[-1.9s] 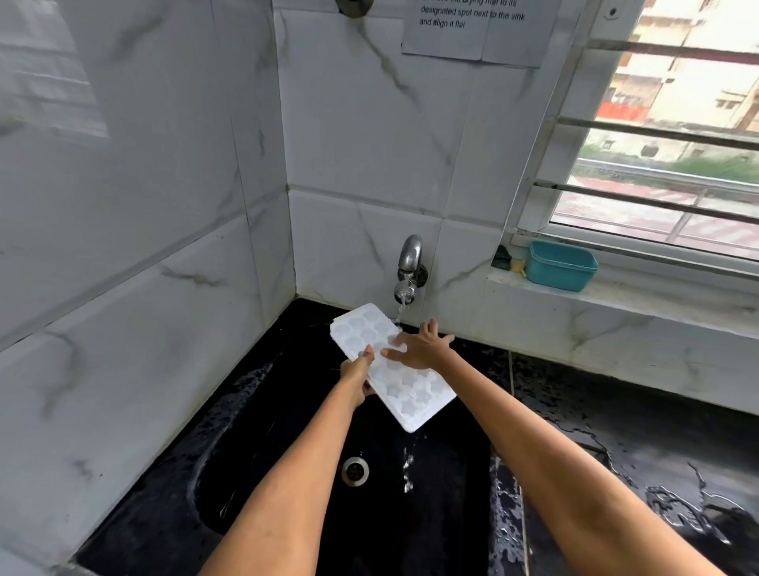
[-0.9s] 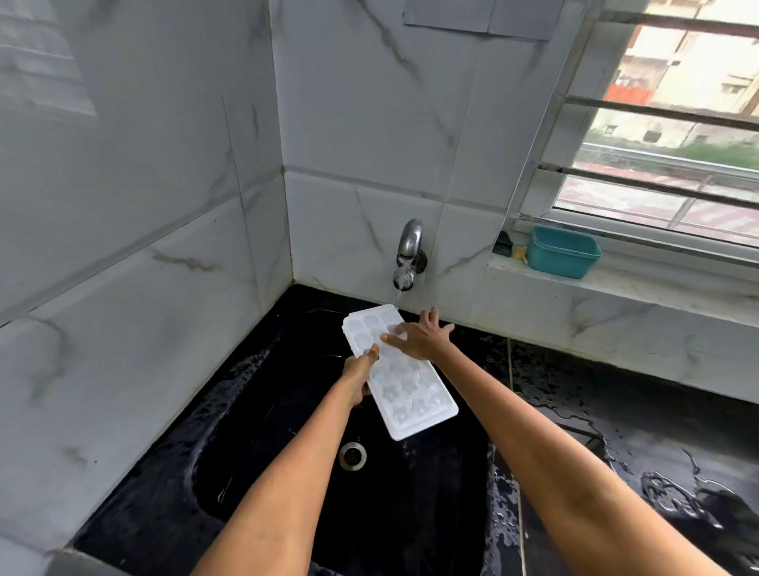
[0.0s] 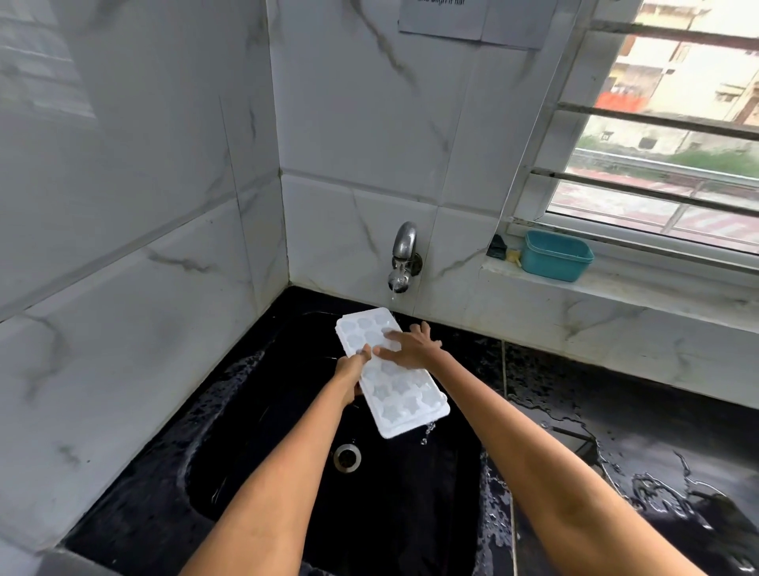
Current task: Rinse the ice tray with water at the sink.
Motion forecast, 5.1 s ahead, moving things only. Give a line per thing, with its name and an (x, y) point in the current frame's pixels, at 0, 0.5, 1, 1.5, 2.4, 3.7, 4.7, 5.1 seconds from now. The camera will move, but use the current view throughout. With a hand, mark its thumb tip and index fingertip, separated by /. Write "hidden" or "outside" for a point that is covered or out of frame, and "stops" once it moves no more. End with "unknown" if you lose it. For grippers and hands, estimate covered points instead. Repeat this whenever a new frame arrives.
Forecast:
white plastic ice tray: (391, 372) (391, 382) (404, 382) (418, 388) (356, 365) (426, 329) (346, 356) (351, 346)
left hand: (371, 347)/(373, 356) (374, 352)/(375, 362) (385, 358)/(395, 382) (380, 335)/(362, 339) (301, 356)/(303, 376) (381, 330)/(385, 346) (300, 339)/(307, 350) (287, 352)/(321, 367)
right hand: (374, 350)/(388, 336) (373, 343)/(386, 325) (402, 348)/(412, 346) (413, 352)/(412, 356) (406, 346)/(432, 330) (468, 303)/(473, 286) (380, 319)/(405, 307) (383, 328)/(387, 305)

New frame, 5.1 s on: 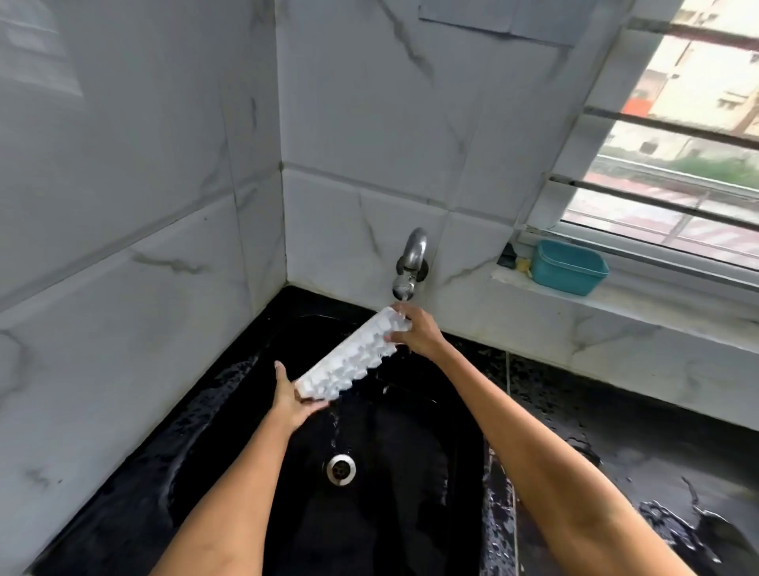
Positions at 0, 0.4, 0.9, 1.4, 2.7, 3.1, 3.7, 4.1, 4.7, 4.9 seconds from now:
white plastic ice tray: (351, 356) (403, 346) (362, 352) (369, 398) (374, 442) (388, 414) (381, 416) (374, 365) (369, 430) (369, 402)
left hand: (283, 360)/(317, 376) (358, 366)/(361, 364) (309, 340)/(324, 350) (384, 348)/(376, 348) (392, 417)/(389, 386) (343, 450)/(323, 401) (316, 427)/(310, 422) (296, 381)/(304, 366) (297, 433)/(300, 434) (293, 414)/(297, 415)
right hand: (386, 339)/(391, 314) (466, 343)/(454, 343) (426, 364)/(412, 360) (395, 329)/(383, 335) (394, 410)/(397, 375) (421, 380)/(424, 368) (442, 411)/(458, 407) (452, 378)/(444, 368) (445, 428)/(442, 420) (445, 407)/(441, 402)

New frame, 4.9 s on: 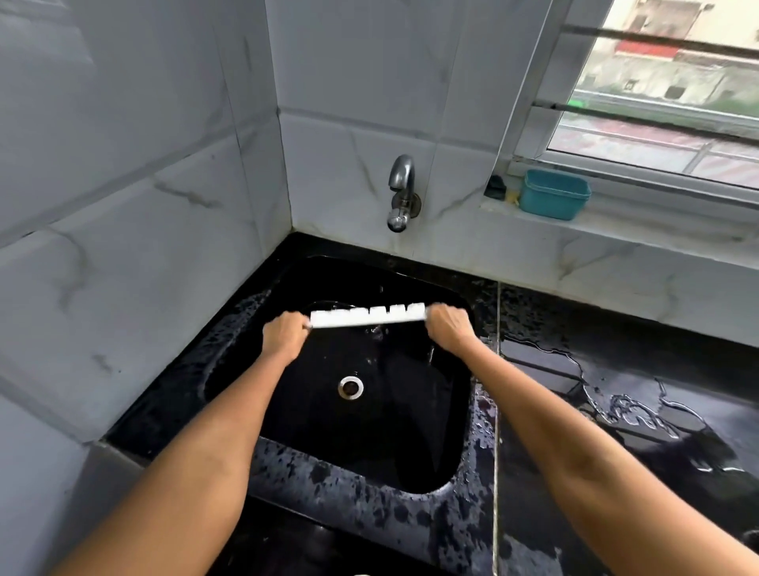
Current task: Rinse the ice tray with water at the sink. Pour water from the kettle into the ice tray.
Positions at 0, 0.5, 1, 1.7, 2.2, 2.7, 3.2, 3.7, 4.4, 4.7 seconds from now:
white plastic ice tray: (368, 316) (366, 320) (403, 348) (614, 486) (629, 507) (634, 510) (645, 518) (642, 518) (630, 512) (631, 511)
small steel kettle: hidden hidden outside outside outside outside outside outside (631, 452) (624, 449)
left hand: (303, 326)/(307, 329) (301, 333)/(302, 335) (344, 333)/(336, 346) (540, 447)/(529, 433) (553, 482)/(568, 490) (552, 488)/(559, 507) (560, 493)/(566, 512) (566, 493)/(569, 497) (566, 488)/(543, 473) (565, 488)/(545, 480)
right hand: (435, 316)/(432, 315) (431, 323)/(427, 320) (460, 331)/(468, 323) (685, 501)/(701, 504) (700, 516)/(716, 522) outside outside outside (645, 429)/(703, 459) (626, 423)/(683, 452)

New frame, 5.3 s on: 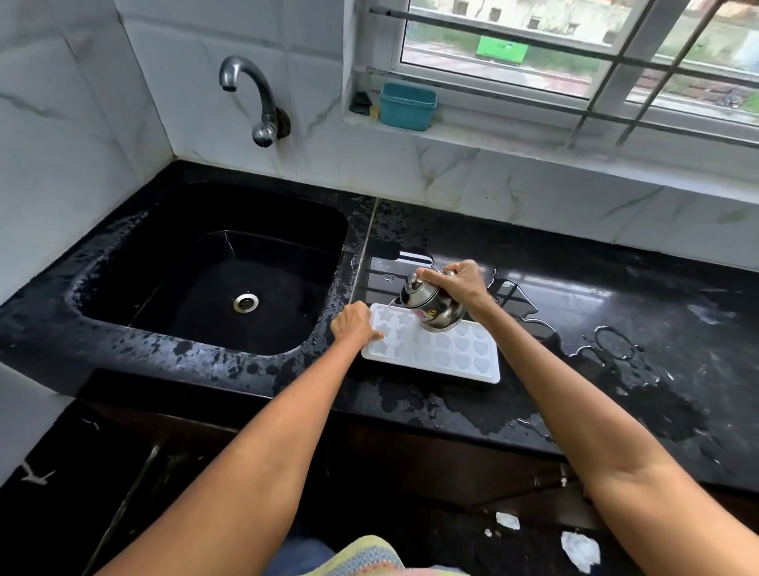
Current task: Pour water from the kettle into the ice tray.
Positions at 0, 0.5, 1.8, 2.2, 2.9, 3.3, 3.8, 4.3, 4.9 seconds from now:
small steel kettle: (434, 300) (434, 300) (453, 310) (454, 308) (463, 297) (475, 307) (476, 309) (478, 308) (480, 302)
right hand: (418, 271)/(447, 286) (416, 269)/(444, 286) (438, 277)/(468, 295) (439, 275)/(469, 293) (462, 262)/(490, 285) (467, 273)/(494, 295) (462, 277)/(492, 298) (466, 276)/(497, 298) (484, 267)/(510, 293)

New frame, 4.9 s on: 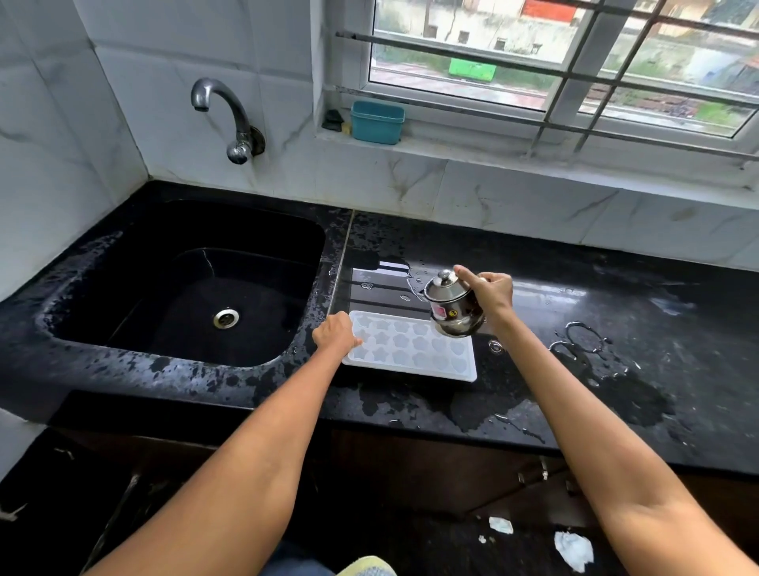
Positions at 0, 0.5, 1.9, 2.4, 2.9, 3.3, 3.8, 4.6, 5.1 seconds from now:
small steel kettle: (453, 303) (464, 315) (475, 308) (481, 320) (484, 318) (485, 322) (500, 318) (500, 326) (505, 325)
right hand: (453, 268)/(478, 292) (454, 281)/(480, 301) (474, 273)/(499, 298) (473, 289)/(499, 310) (473, 287)/(500, 307) (476, 290)/(504, 312) (499, 281)/(520, 306) (487, 297)/(514, 317) (514, 290)/(532, 319)

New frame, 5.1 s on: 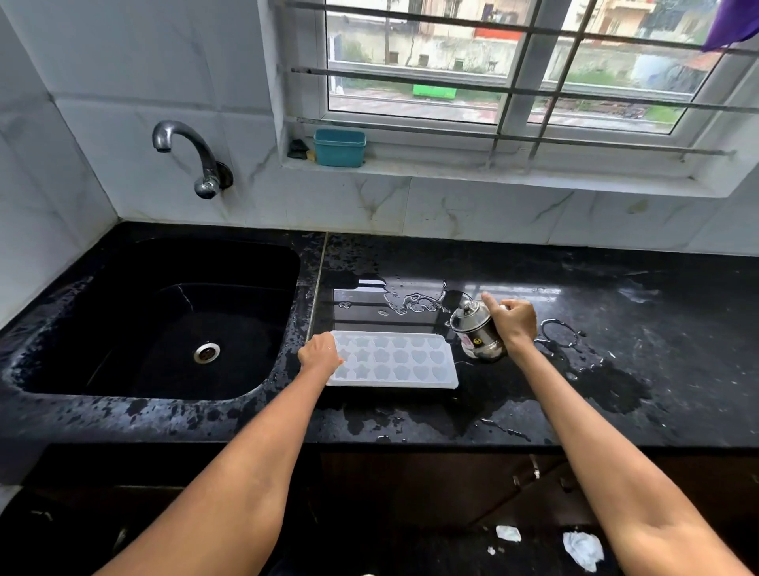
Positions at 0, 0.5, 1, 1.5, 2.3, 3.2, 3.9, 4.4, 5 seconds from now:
small steel kettle: (478, 329) (478, 336) (475, 337) (475, 337) (458, 333) (446, 324) (437, 332) (440, 331) (420, 333)
right hand: (482, 295)/(501, 321) (474, 305)/(493, 325) (467, 310)/(487, 328) (475, 304)/(492, 325) (448, 307)/(470, 325) (445, 289)/(465, 308) (425, 305)/(446, 322) (438, 299)/(456, 318) (411, 304)/(424, 325)

